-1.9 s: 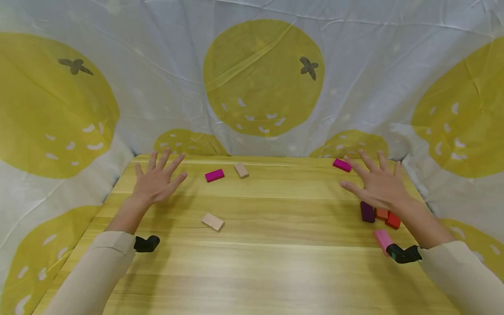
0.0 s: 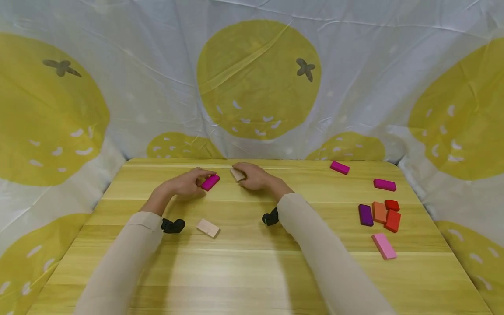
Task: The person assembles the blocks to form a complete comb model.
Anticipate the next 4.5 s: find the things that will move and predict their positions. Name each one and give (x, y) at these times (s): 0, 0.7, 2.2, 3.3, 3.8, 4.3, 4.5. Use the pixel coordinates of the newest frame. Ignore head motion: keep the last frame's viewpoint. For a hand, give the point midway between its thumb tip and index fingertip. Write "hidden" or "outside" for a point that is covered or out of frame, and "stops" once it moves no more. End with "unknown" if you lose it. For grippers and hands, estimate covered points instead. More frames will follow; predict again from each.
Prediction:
magenta block: (210, 182) (227, 184) (260, 186) stops
natural wood block: (237, 174) (258, 165) (262, 170) hidden (263, 170) stops
left hand: (204, 183) (222, 187) (253, 188) (259, 187) (259, 188) (244, 187) (232, 192)
right hand: (229, 174) (249, 166) (258, 166) unknown

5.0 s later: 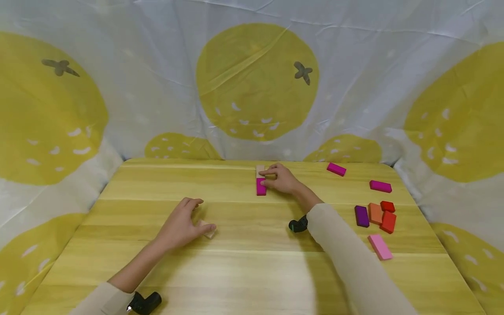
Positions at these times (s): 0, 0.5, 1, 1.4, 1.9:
natural wood block: (206, 229) (205, 227) (208, 227) (218, 219) (243, 211)
left hand: (204, 214) (201, 230) (204, 229) (216, 222) (239, 213)

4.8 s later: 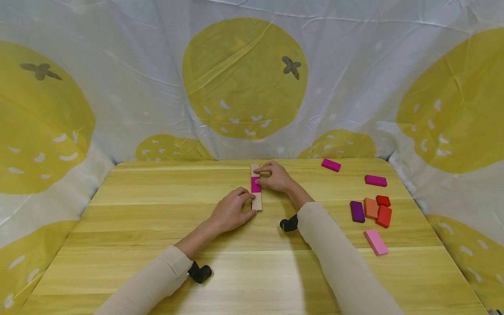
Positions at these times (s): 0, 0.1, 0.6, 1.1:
left hand: (250, 206) (250, 206) (250, 184) (256, 184)
right hand: (250, 177) (250, 177) (264, 165) (297, 178)

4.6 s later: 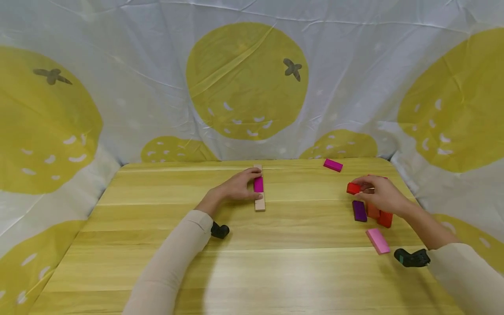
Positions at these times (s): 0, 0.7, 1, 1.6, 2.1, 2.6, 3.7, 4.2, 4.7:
small red block: (354, 188) (311, 200) (295, 208) (271, 218) (265, 220) (262, 218) (260, 215) stops
right hand: (349, 191) (307, 203) (291, 212) (265, 222) (260, 223) (259, 221) (257, 217) (257, 218) (263, 215)

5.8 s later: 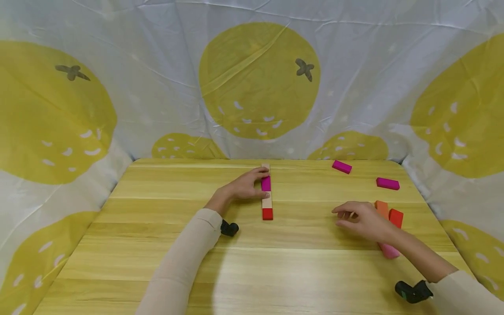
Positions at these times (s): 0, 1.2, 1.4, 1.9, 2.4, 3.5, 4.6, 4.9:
light pink block: (388, 249) (385, 243) (382, 239) (359, 231) (333, 227) (283, 231) (269, 230) (268, 229)
right hand: (330, 220) (375, 245) (373, 242) (349, 232) (323, 228) (273, 233) (264, 235) (263, 234)

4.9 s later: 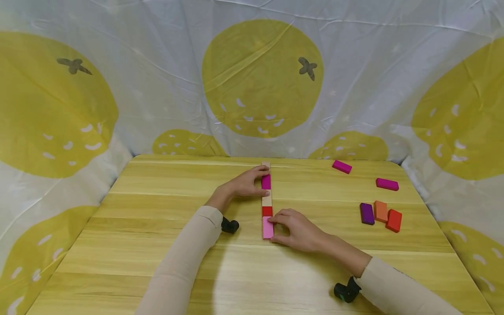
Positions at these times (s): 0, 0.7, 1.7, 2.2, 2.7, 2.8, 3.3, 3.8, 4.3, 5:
purple block: (367, 214) (367, 214) (367, 214) (367, 214) (367, 214) (367, 214) (367, 213) (367, 212) (345, 215) (318, 221)
right hand: (264, 232) (264, 231) (305, 221) (321, 218) (342, 211) (347, 209) (359, 215) (359, 215) (338, 217) (310, 224)

